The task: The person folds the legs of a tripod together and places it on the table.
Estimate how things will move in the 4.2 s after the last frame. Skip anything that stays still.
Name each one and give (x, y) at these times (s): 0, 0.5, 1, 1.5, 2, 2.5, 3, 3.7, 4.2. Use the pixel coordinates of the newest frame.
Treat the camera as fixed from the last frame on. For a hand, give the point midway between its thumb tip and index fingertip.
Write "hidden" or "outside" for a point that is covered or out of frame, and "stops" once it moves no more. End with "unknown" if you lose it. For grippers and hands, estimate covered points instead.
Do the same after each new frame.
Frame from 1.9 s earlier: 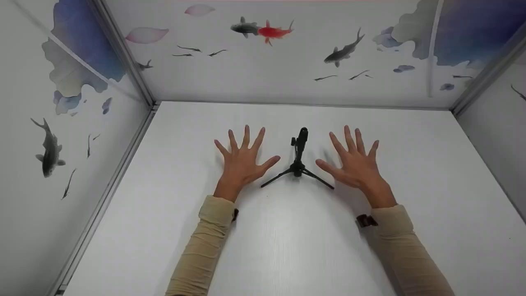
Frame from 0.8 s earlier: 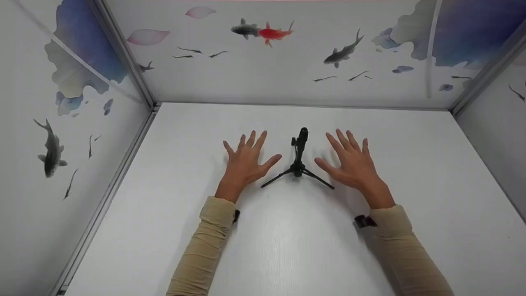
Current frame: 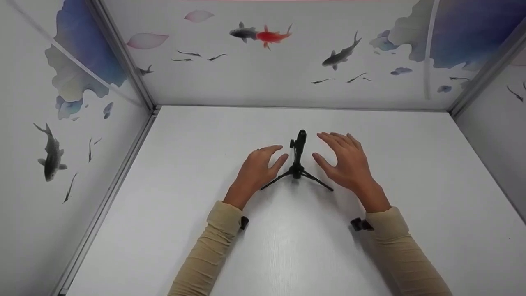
left hand: (288, 153) (295, 164) (295, 170) stops
right hand: (320, 147) (315, 148) (309, 149) (304, 149) stops

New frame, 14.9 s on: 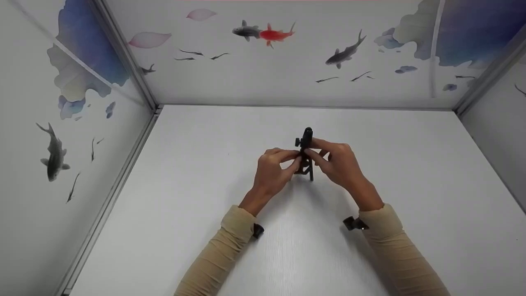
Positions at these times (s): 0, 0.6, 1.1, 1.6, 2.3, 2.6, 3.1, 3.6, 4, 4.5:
left hand: (303, 156) (300, 164) stops
right hand: (309, 148) (311, 148) (318, 166) (312, 174) (307, 174) (307, 174) (307, 174) (306, 174) (311, 177) (311, 176)

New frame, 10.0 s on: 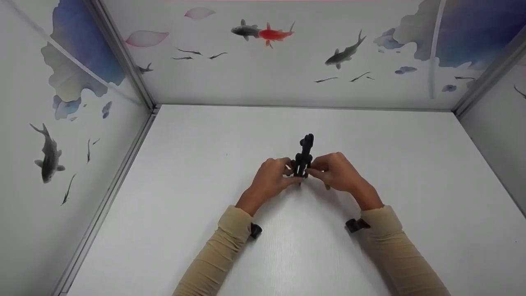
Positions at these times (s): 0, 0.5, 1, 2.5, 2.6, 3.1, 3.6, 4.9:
black mini tripod: (304, 160) (303, 159) (303, 160) (303, 160) (303, 159) (302, 160) (295, 158) (291, 174)
left hand: (303, 175) (303, 176) (302, 176) (307, 147) (307, 147) (306, 145) (290, 138) (268, 172)

